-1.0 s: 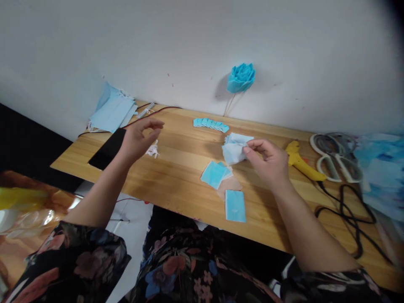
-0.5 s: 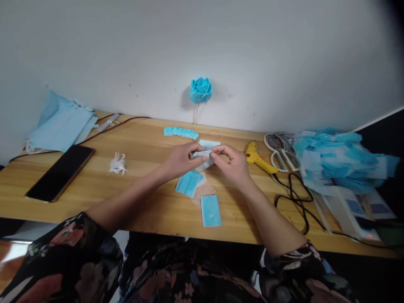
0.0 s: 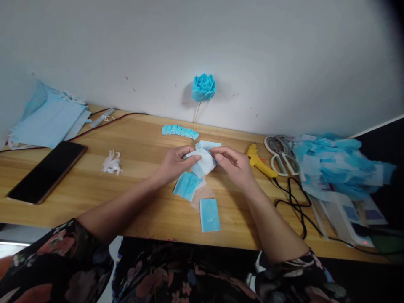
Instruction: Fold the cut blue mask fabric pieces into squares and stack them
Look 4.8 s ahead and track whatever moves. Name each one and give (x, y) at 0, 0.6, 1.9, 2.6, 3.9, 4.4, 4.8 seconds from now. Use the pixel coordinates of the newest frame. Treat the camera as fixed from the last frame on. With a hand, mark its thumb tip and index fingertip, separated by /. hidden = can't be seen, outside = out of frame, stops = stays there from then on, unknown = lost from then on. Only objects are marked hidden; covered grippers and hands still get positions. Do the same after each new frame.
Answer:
pale blue mask fabric piece: (202, 162) (206, 163) (208, 165) (201, 157) (224, 140) (228, 135) (219, 141)
left hand: (201, 157)/(196, 161) (203, 164)/(208, 150) (206, 167)/(198, 172) (202, 155)/(201, 159) (193, 146)/(196, 151) (200, 165)/(204, 162) (200, 166)/(203, 166)
right hand: (213, 156)/(208, 153) (219, 159)/(215, 164) (223, 152)/(214, 149) (207, 159)/(210, 161) (229, 143)/(235, 145) (231, 143)/(235, 141) (225, 146)/(225, 145)

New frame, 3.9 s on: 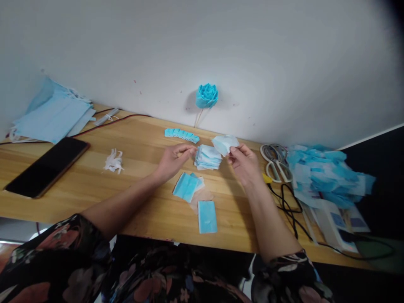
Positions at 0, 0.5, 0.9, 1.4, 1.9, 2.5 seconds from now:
pale blue mask fabric piece: (224, 145) (228, 141) (219, 145) (213, 151) (216, 147) (215, 148)
left hand: (194, 149)/(197, 154) (200, 167)/(204, 165) (200, 168)/(203, 169) stops
right hand: (228, 148)/(234, 150) (230, 148)/(234, 147) (225, 150)/(225, 150) (218, 152)/(222, 151) (223, 143)/(226, 147) (221, 148)/(226, 153)

